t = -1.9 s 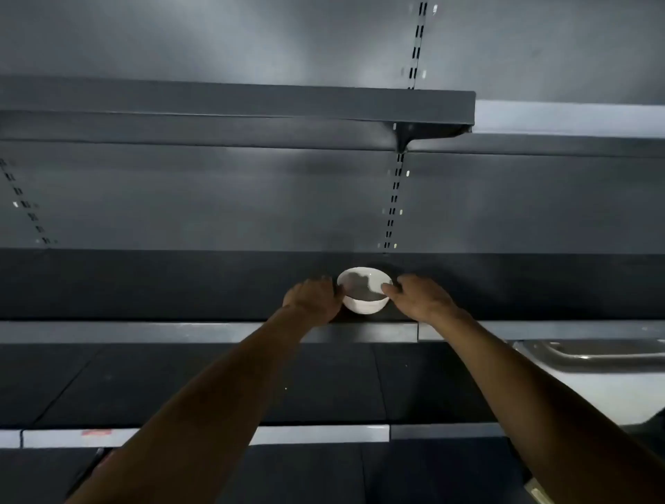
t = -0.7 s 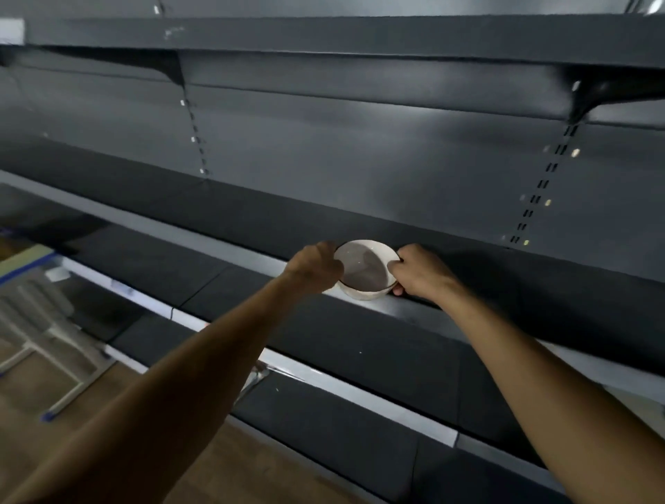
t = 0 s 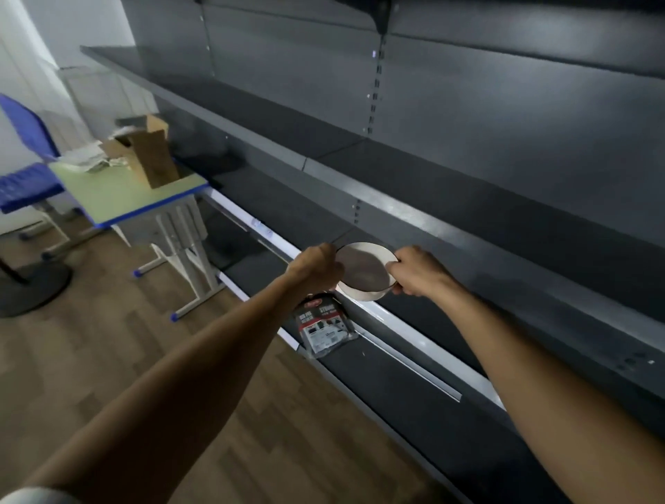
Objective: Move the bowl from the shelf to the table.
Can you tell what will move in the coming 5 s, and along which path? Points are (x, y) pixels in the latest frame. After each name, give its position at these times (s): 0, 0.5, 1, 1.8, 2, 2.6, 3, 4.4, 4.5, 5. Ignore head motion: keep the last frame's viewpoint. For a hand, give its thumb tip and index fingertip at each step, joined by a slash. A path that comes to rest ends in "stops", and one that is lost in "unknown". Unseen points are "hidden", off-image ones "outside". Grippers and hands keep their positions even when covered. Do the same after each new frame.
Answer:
white bowl with dark rim: (365, 271) (238, 264) (171, 235) (117, 200) (98, 196) (85, 166) (103, 148) (98, 159) (100, 165) (105, 185)
left hand: (335, 266)/(336, 261) (206, 270)/(210, 266) (143, 243)/(147, 248) (92, 205)/(102, 207) (74, 202)/(83, 204) (66, 170)/(73, 174) (88, 150)/(90, 155) (85, 157)/(89, 159) (87, 162)/(92, 163) (95, 178)/(100, 180)
right hand: (395, 268)/(389, 278) (261, 255)/(262, 262) (194, 225)/(196, 233) (134, 187)/(136, 197) (116, 183)/(118, 192) (101, 157)/(103, 164) (113, 141)/(116, 148) (109, 157)/(113, 162) (110, 163)/(114, 168) (109, 186)/(118, 189)

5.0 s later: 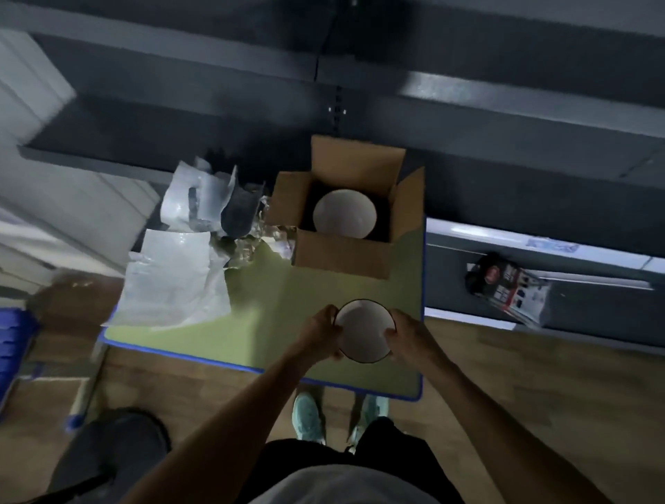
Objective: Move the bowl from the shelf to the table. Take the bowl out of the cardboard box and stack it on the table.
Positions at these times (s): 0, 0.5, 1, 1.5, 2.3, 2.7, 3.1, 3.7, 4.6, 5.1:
white bowl with orange rim: (345, 215) (345, 215) (345, 215) (344, 211) (347, 212) (347, 203) (358, 234) (369, 323) stops
left hand: (334, 329)/(341, 325) (341, 319)/(344, 319) (348, 272)/(351, 272) (330, 213)/(321, 209) (317, 202)/(316, 194) (314, 184)/(319, 189) (321, 217)/(324, 209) (342, 311)/(336, 302) (349, 264)/(345, 262) (329, 208)/(326, 194)
right hand: (389, 331)/(386, 322) (389, 328)/(387, 317) (387, 294)/(378, 285) (356, 226)/(363, 210) (365, 220)/(380, 202) (376, 202)/(383, 180) (395, 231)/(392, 208) (399, 318)/(399, 297) (385, 298)/(383, 286) (366, 230)/(365, 214)

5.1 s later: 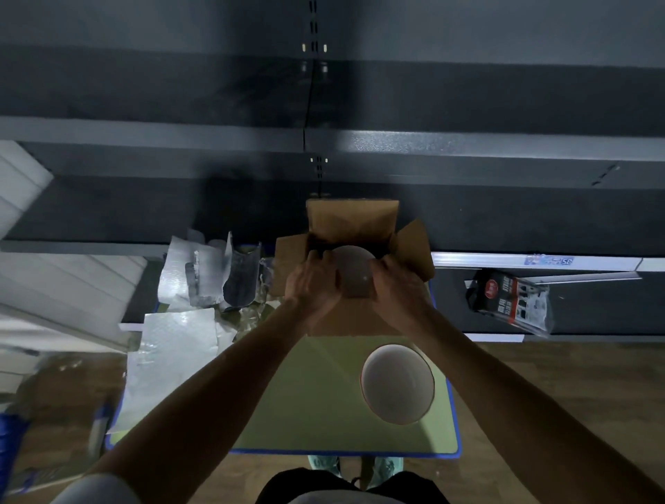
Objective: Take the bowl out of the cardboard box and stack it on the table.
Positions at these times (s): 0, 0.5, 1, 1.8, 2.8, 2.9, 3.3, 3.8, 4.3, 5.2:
white bowl with dark rim: (353, 270) (353, 269) (357, 262) (404, 380) (400, 387) stops
white bowl with dark rim: hidden hidden hidden (351, 277) (351, 277) (351, 277) (351, 277) (352, 267) (352, 258) (375, 298)
left hand: (335, 270)/(329, 255) (330, 267)/(326, 259) (321, 253)/(321, 231) (378, 370)/(367, 343) (361, 338)/(364, 318) (352, 317)/(355, 299) (342, 275)/(343, 256) (348, 277)/(342, 247) (346, 266)/(335, 239) (333, 275)/(349, 254)
right hand: (377, 287)/(372, 269) (370, 261)/(378, 257) (387, 260)/(391, 237) (437, 377)/(434, 353) (407, 363)/(397, 339) (398, 342)/(382, 321) (361, 282)/(359, 263) (354, 273)/(361, 263) (344, 270)/(370, 243) (415, 290)/(397, 259)

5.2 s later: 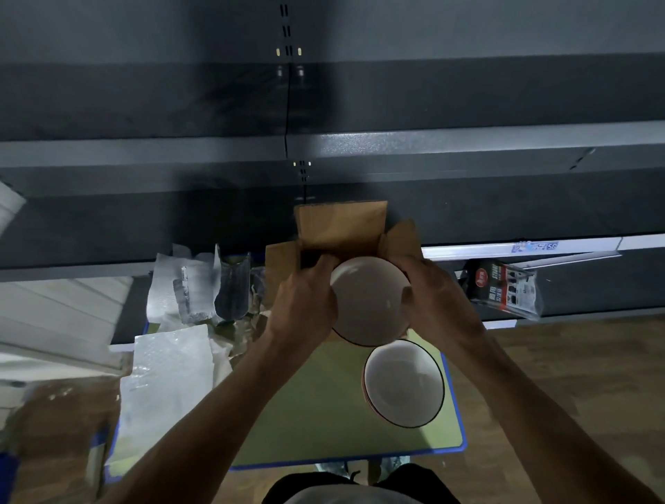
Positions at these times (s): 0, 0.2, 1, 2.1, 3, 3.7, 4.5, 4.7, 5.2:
white bowl with dark rim: (370, 301) (392, 343) (408, 384) (406, 385) (406, 385) (406, 385) hidden hidden hidden
white bowl with dark rim: hidden (343, 285) (343, 285) hidden (347, 263) (356, 283) (410, 382) (409, 381) (408, 377)
left hand: (326, 282)/(340, 259) (347, 325)/(365, 290) (379, 367)/(378, 349) (346, 283)/(342, 259) (340, 269)/(334, 249) (320, 273)/(335, 247) (372, 366)/(387, 340) (370, 365)/(383, 338) (349, 320)/(349, 297)
right hand: (409, 290)/(389, 261) (427, 331)/(407, 298) (442, 392)/(423, 346) (343, 289)/(345, 265) (342, 271)/(344, 262) (392, 286)/(367, 242) (444, 384)/(422, 332) (446, 385)/(421, 333) (393, 334)/(382, 313)

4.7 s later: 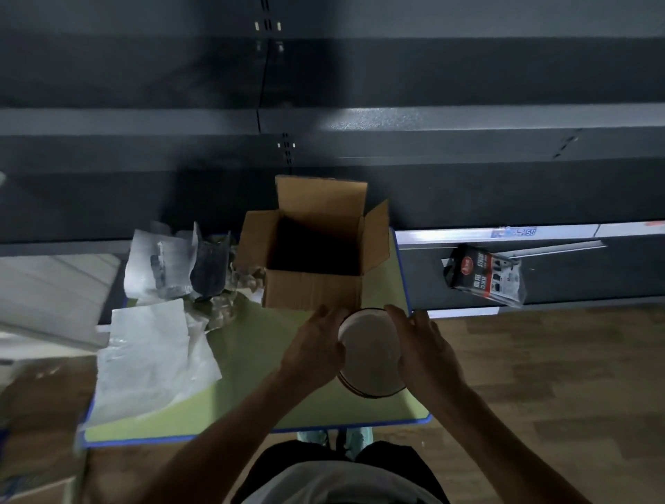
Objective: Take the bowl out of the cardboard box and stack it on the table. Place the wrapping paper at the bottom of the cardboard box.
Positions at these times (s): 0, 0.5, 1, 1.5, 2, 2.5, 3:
white wrapping paper sheet: (143, 357) (143, 357) (143, 357) (143, 357) (143, 357) (158, 356) (199, 310)
left hand: (336, 336)/(350, 312) (318, 294)/(320, 273) (325, 284)/(321, 270) (175, 327)/(172, 318) (126, 332)/(120, 319) (124, 324)/(113, 308) (138, 274)/(145, 277)
right hand: (409, 356)/(387, 307) (359, 307)/(349, 287) (362, 302)/(348, 280) (203, 322)/(187, 308) (176, 323)/(166, 307) (173, 309)/(167, 303) (218, 256)/(204, 252)

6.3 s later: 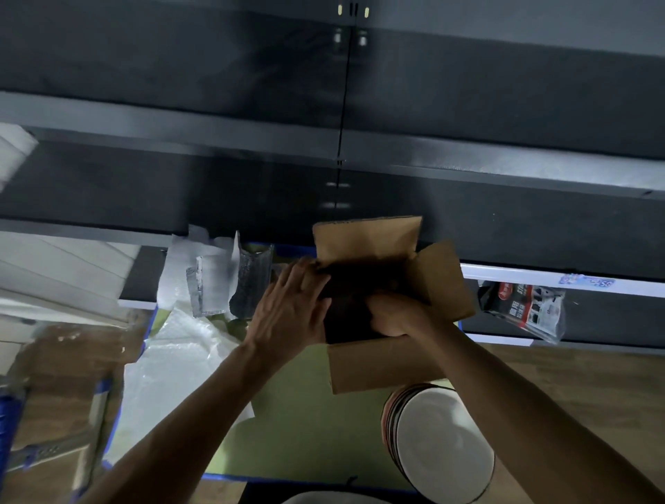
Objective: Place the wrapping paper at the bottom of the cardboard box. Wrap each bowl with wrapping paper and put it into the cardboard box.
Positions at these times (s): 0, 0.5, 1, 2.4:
white bowl with dark rim: (445, 445) (445, 445) (445, 445) (451, 457)
white wrapping paper sheet: hidden hidden (378, 293) (373, 321)
left hand: (329, 297)/(326, 275) (324, 291)/(321, 260) (322, 289)/(322, 256) (429, 413)/(418, 383)

